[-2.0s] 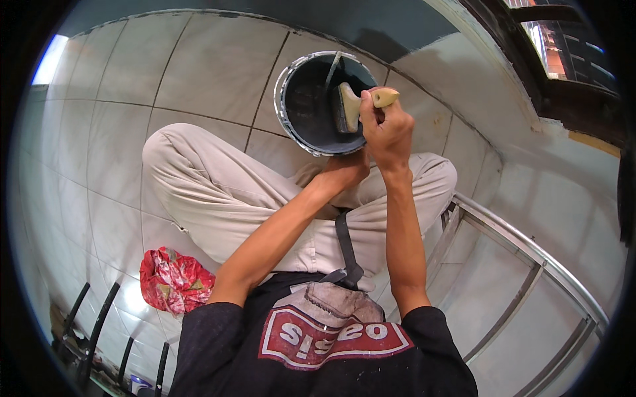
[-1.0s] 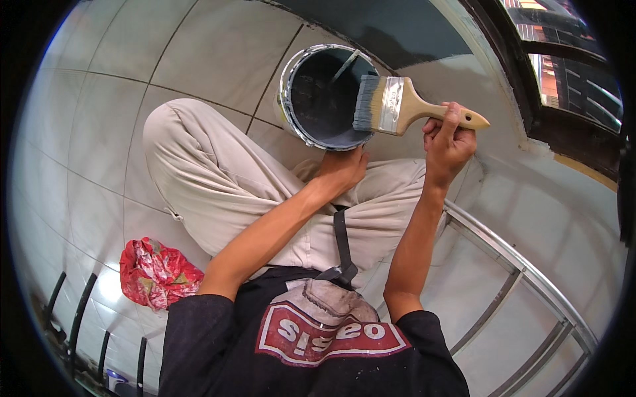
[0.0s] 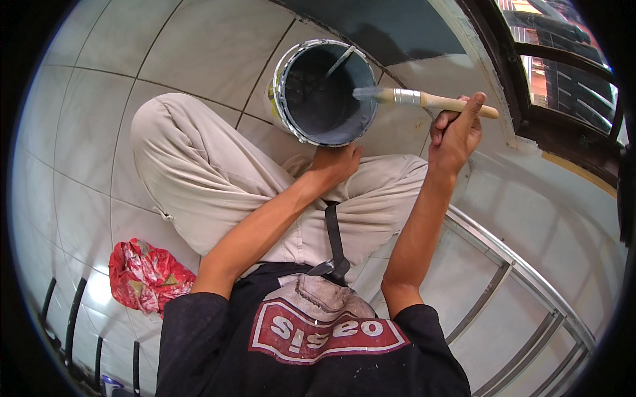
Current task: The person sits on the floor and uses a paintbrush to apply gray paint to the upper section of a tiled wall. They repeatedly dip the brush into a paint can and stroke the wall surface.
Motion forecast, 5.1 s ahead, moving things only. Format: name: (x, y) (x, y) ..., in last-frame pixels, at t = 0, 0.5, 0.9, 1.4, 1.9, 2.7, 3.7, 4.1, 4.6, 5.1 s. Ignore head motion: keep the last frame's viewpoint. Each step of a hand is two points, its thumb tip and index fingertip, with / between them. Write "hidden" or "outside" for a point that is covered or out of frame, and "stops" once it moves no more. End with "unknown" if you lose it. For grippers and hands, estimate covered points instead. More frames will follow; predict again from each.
wide wooden-handled paintbrush: (422, 99) (403, 105) (425, 118) (384, 128) (390, 107) (392, 95) (454, 94) (413, 85) (386, 94) (425, 83)
left hand: (361, 153)/(353, 133) (364, 150)/(354, 127) (360, 143)/(345, 117) (383, 144)/(378, 144) (392, 112)/(387, 120) (391, 97)/(387, 108) (454, 102)/(447, 107) (412, 91)/(405, 99) (386, 97)/(379, 106) (423, 84)/(416, 94)
right hand: (483, 95)/(455, 104) (455, 92)/(432, 105) (469, 116)/(444, 123) (412, 164)/(393, 140) (388, 125)/(379, 121) (391, 107)/(380, 109) (444, 120)/(441, 111) (407, 106)/(401, 101) (384, 107)/(378, 106) (426, 102)/(417, 98)

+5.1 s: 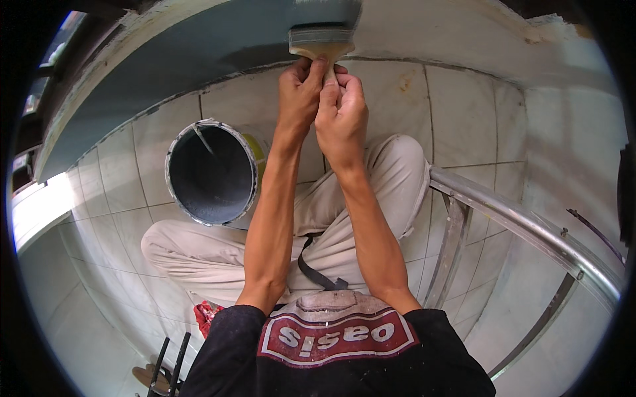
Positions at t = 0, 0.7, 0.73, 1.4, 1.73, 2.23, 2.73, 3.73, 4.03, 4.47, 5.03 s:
wide wooden-handled paintbrush: (322, 52) (329, 49) (328, 48) (321, 65) (319, 86) (310, 59) (309, 42) (309, 81) (305, 73) (302, 44) (296, 39)
left hand: (322, 55)/(332, 69) (332, 59)/(340, 71) (331, 58)/(339, 71) (322, 73)/(330, 83) (317, 92)/(324, 101) (307, 63)/(319, 77) (309, 54)/(324, 64) (307, 85)/(318, 93) (303, 78)/(315, 87) (299, 46)/(314, 60) (295, 51)/(313, 68)
right hand: (330, 79)/(330, 77) (337, 100)/(338, 83) (337, 98)/(337, 82) (327, 95)/(327, 89) (321, 105)/(324, 105) (313, 83)/(315, 85) (318, 98)/(322, 81) (310, 101)/(315, 102) (306, 93)/(313, 96) (309, 76)/(308, 74) (308, 95)/(306, 81)

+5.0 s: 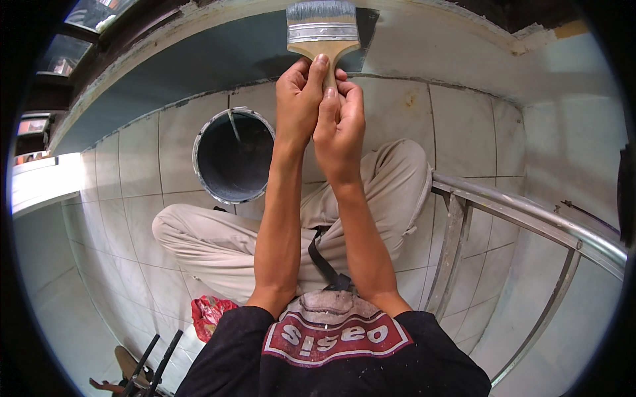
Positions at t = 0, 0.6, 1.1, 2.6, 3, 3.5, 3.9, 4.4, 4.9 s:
wide wooden-handled paintbrush: (324, 49) (324, 94) (323, 84) (347, 63) (339, 87) (339, 96) (343, 70) (349, 42) (397, 123)
left hand: (323, 57)/(335, 73) (324, 95)/(332, 107) (321, 88)/(328, 98) (349, 70)/(355, 78) (338, 91)/(344, 101) (338, 99)/(344, 108) (341, 72)/(348, 85) (349, 47)/(356, 67) (347, 187)/(347, 174)
right hand: (331, 91)/(329, 82) (329, 110)/(328, 114) (325, 96)/(326, 104) (354, 95)/(352, 89) (343, 104)/(343, 106) (342, 110)/(343, 113) (348, 89)/(347, 92) (355, 75)/(352, 78) (399, 177)/(406, 163)

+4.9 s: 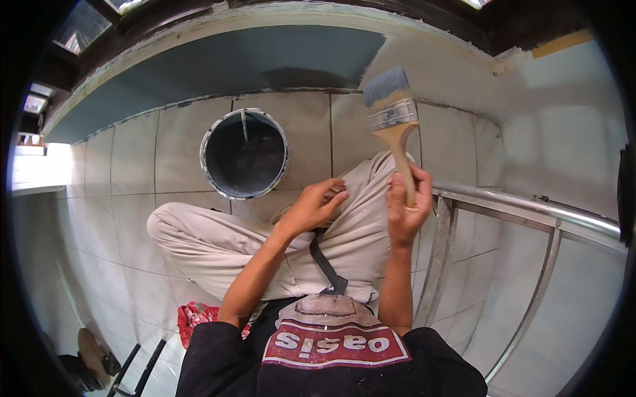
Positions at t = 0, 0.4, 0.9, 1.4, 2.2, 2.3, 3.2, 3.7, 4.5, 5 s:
wide wooden-handled paintbrush: (396, 132) (333, 143) (269, 151) (268, 150) (271, 146) (270, 145) (300, 123) (314, 115) (307, 115) (320, 124)
bucket of gray paint: (244, 154) (253, 153) (237, 157) (227, 160) (232, 159) (233, 159) (242, 156) stops
left hand: (346, 190)/(345, 180) (326, 176)/(315, 160) (326, 161)/(319, 148) (319, 159)/(315, 149) (321, 158)/(315, 146) (322, 158)/(316, 147) (326, 160)/(317, 154) (323, 159)/(316, 155) (331, 161)/(320, 158) (325, 161)/(315, 151)
right hand: (397, 178)/(402, 167) (375, 159)/(376, 142) (276, 142)/(283, 140) (272, 141)/(280, 138) (273, 132)/(284, 132) (273, 132)/(283, 131) (311, 98)/(319, 100) (328, 86)/(335, 92) (331, 72)/(332, 103) (345, 82)/(341, 110)

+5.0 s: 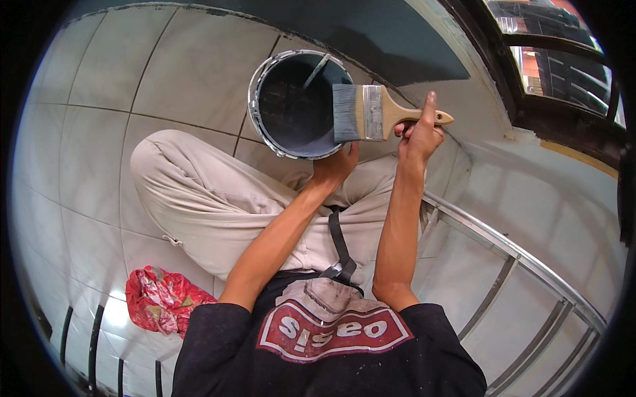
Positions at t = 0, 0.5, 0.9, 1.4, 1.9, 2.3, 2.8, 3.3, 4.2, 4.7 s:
wide wooden-handled paintbrush: (391, 113) (401, 119) (406, 134) (407, 131) (408, 119) (403, 112) (399, 109) (426, 103) (437, 104) (399, 105)
left hand: (356, 141)/(348, 127) (352, 142)/(338, 123) (388, 172)/(383, 157) (411, 143)/(407, 150) (410, 123)/(401, 129) (403, 115)/(396, 123) (403, 112)/(397, 119) (426, 106)/(422, 110) (439, 111)/(433, 109) (402, 108)/(399, 113)
right hand: (435, 95)/(419, 114) (447, 105)/(427, 120) (443, 152)/(421, 152) (408, 164)/(400, 151) (408, 131)/(398, 134) (409, 121)/(398, 129) (398, 120)/(390, 128) (425, 118)/(416, 121) (432, 125)/(425, 117) (395, 118)/(385, 119)

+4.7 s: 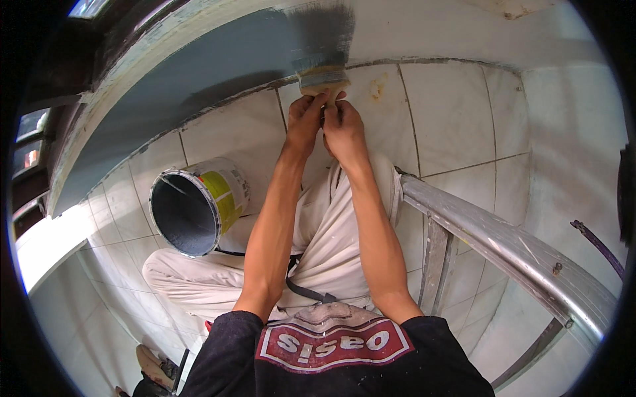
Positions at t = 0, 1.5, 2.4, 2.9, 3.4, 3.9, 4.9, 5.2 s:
wide wooden-handled paintbrush: (325, 87) (315, 65) (317, 74) (320, 93) (320, 100) (313, 82) (308, 70) (305, 64)
left hand: (325, 92)/(335, 95) (317, 73)/(332, 68) (319, 79)/(329, 77) (319, 97)/(328, 99) (320, 103)/(328, 109) (310, 80)/(320, 87) (314, 83)/(325, 74) (310, 75)/(319, 70)
right hand: (329, 108)/(328, 113) (329, 108)/(319, 99) (325, 105)/(323, 99) (321, 110)/(321, 114) (322, 114)/(322, 123) (316, 92)/(318, 98) (321, 117)/(314, 101) (317, 102)/(311, 90)

